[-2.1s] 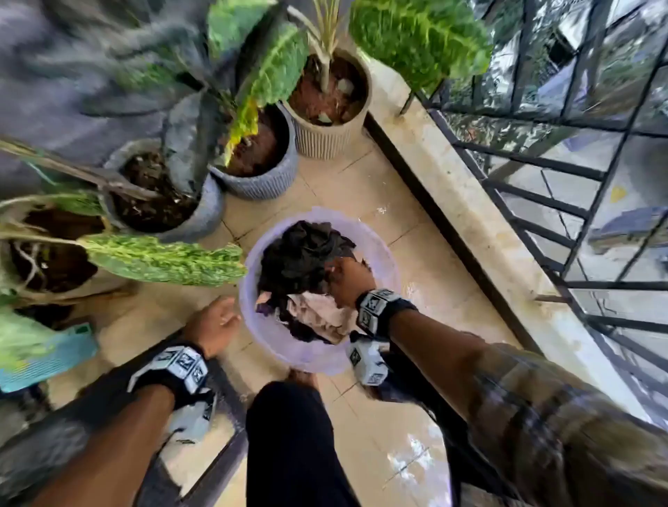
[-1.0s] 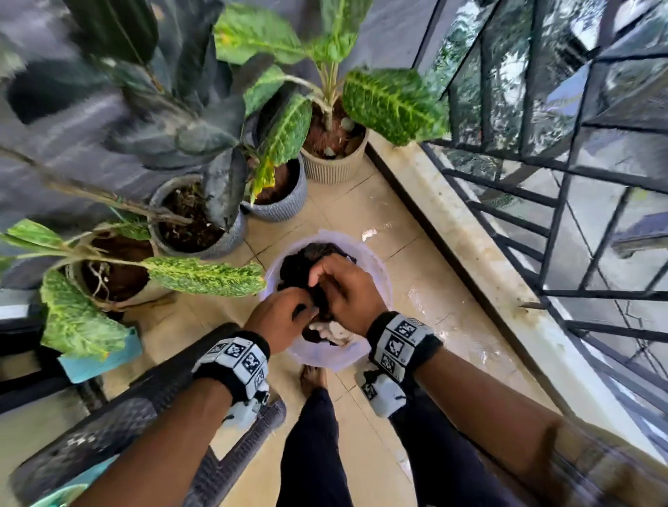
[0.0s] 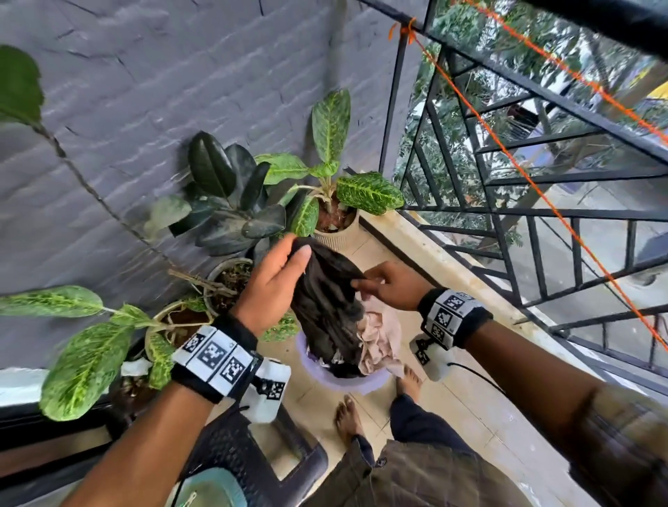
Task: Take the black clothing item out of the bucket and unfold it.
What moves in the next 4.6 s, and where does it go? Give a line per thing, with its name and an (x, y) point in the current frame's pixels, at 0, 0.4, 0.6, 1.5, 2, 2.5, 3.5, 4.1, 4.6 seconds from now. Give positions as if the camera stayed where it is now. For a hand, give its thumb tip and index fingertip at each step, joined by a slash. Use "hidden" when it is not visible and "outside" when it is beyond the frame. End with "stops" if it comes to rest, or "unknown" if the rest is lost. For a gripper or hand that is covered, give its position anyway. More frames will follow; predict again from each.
black and brown striped garment: (327, 303) (314, 286) (326, 290) (337, 314) (325, 303) (320, 320) (284, 296) (289, 279) (320, 294)
left hand: (308, 248)/(319, 248) (272, 250)/(270, 269) (275, 264)/(272, 286) (345, 239)/(350, 233) (274, 203)/(279, 227) (287, 287)/(292, 265) (190, 174)/(198, 204) (215, 222)/(185, 205) (215, 235)/(224, 230)
right hand: (352, 283)/(366, 298) (380, 211)/(380, 226) (368, 208)/(382, 224) (335, 228)/(341, 241) (339, 281)/(337, 277) (299, 241)/(336, 257) (340, 273)/(356, 280) (381, 188)/(409, 215) (394, 246)/(426, 234)

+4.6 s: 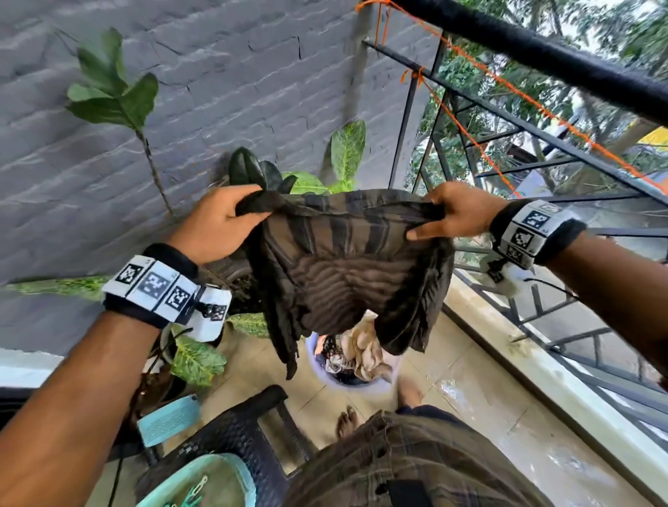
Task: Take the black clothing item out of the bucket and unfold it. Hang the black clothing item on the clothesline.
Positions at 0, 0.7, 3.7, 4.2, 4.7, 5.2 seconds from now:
black and brown striped garment: (348, 267) (341, 289) hidden outside outside outside
left hand: (276, 210)/(278, 211) (300, 291)/(294, 261) unknown
right hand: (406, 233)/(432, 226) (434, 291)/(439, 273) unknown

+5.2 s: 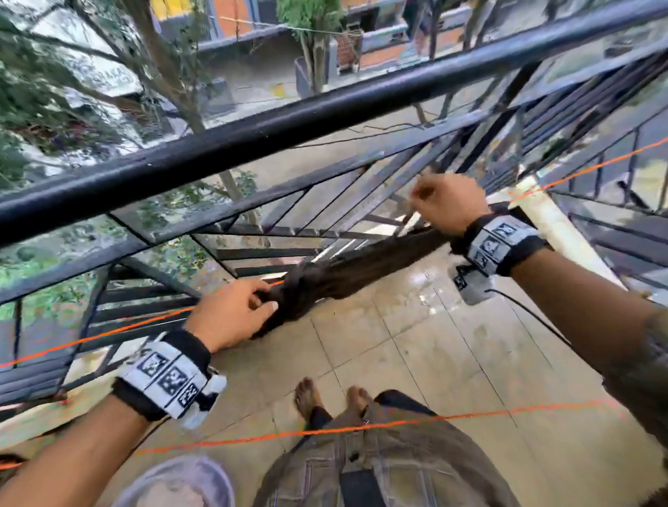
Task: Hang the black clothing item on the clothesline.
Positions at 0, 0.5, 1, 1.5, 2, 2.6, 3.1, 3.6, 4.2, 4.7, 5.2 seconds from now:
black and brown striped garment: (365, 266) (396, 248) (402, 252) (437, 230) (414, 263) (430, 254) (453, 223) (429, 275) (419, 267) (435, 258) (408, 269)
left hand: (274, 304)/(273, 294) (324, 260)/(327, 252) (305, 252)/(306, 256) (278, 265)/(279, 268) (304, 275)/(305, 273) (288, 281)/(307, 272) (263, 279)/(276, 280) (293, 296)/(293, 292) (284, 304)/(287, 298) (237, 318)/(242, 309) (231, 315)/(230, 306)
right hand: (411, 200)/(416, 199) (466, 253)/(467, 245) (485, 234)/(477, 237) (515, 112)/(517, 123) (527, 194)/(535, 195) (546, 182)/(548, 184) (600, 75)/(581, 76) (540, 190)/(546, 193) (549, 193)/(553, 201) (587, 188)/(582, 199) (524, 198)/(521, 191)

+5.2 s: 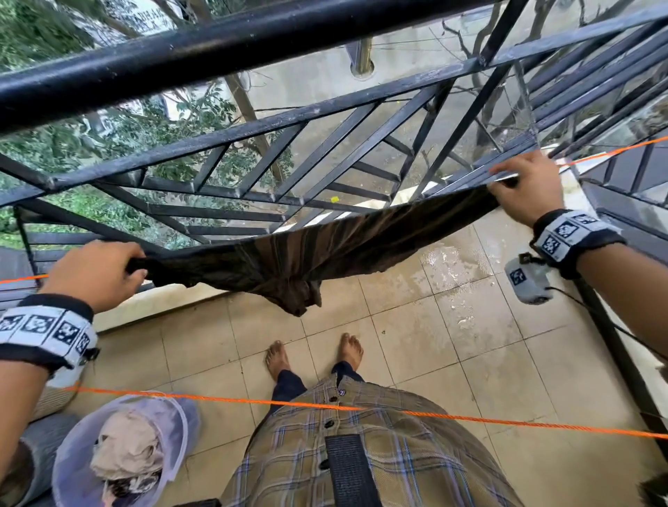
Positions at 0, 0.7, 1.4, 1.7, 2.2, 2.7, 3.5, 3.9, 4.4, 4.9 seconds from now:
black and brown striped garment: (334, 249) (326, 243) (228, 279) (231, 292) (271, 289) (252, 261) (170, 257) (198, 282) (257, 259) (286, 245)
left hand: (137, 274)/(137, 264) (167, 260)/(178, 254) (48, 281)/(75, 265) (30, 299)/(52, 287) (121, 310)/(134, 296) (86, 263)/(103, 267) outside (52, 322)/(58, 314) (115, 269)/(117, 223) (108, 268)/(126, 255)
right hand: (491, 182)/(494, 173) (444, 197)/(443, 195) (434, 218)/(442, 210) (460, 225)/(465, 222) (432, 251)/(430, 252) (374, 210)/(378, 211) (189, 210)/(191, 209) (227, 267)/(221, 270) (334, 211)/(328, 187) (452, 191)/(453, 178)

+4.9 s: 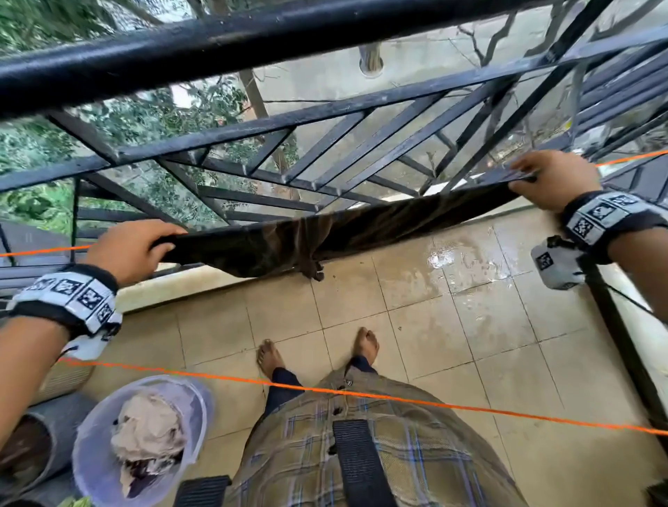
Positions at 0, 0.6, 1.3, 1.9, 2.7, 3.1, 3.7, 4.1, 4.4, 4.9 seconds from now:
black and brown striped garment: (344, 232) (203, 262) outside outside outside outside outside outside outside (151, 168)
left hand: (165, 245)/(182, 233) (1, 264)/(24, 249) outside outside outside outside outside outside outside outside
right hand: (513, 186)/(515, 173) (379, 206)/(380, 201) (31, 252)/(46, 243) outside outside outside (4, 261)/(4, 261) (23, 269)/(22, 260) outside outside

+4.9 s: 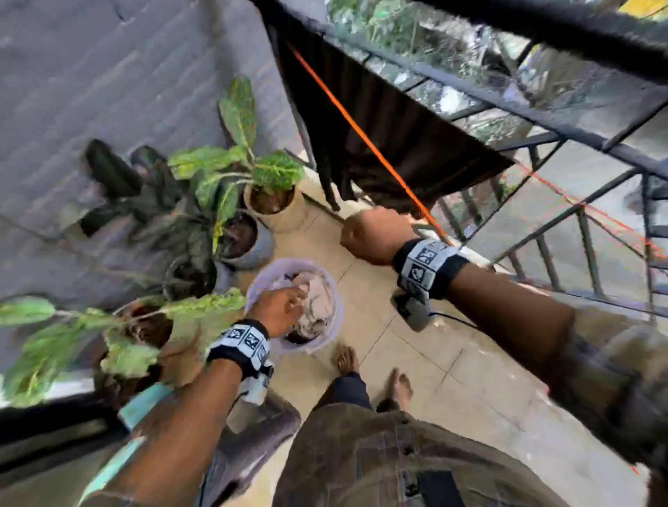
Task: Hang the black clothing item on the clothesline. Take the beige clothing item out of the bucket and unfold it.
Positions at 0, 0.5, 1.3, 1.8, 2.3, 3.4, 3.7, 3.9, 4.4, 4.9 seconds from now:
beige garment: (315, 303) (315, 303) (307, 304) (302, 304) (254, 295) (235, 265) (217, 261) (198, 261) (239, 278) (257, 245)
left hand: (301, 308)/(311, 305) (259, 373)/(266, 370) (253, 338)/(257, 331) (252, 326)/(259, 315) (245, 288)/(245, 276) (130, 199)/(155, 188) (75, 181)/(103, 178) (38, 170)/(60, 171) (140, 254)/(155, 245) (262, 288)/(245, 247)
right hand: (343, 241)/(347, 240) (310, 333)/(315, 332) (306, 290)/(312, 288) (288, 298)/(288, 301) (219, 277)/(224, 272) (271, 239)/(289, 238) (281, 279)/(301, 272) (278, 296)/(288, 267) (250, 240)/(277, 245) (213, 218)/(242, 228)

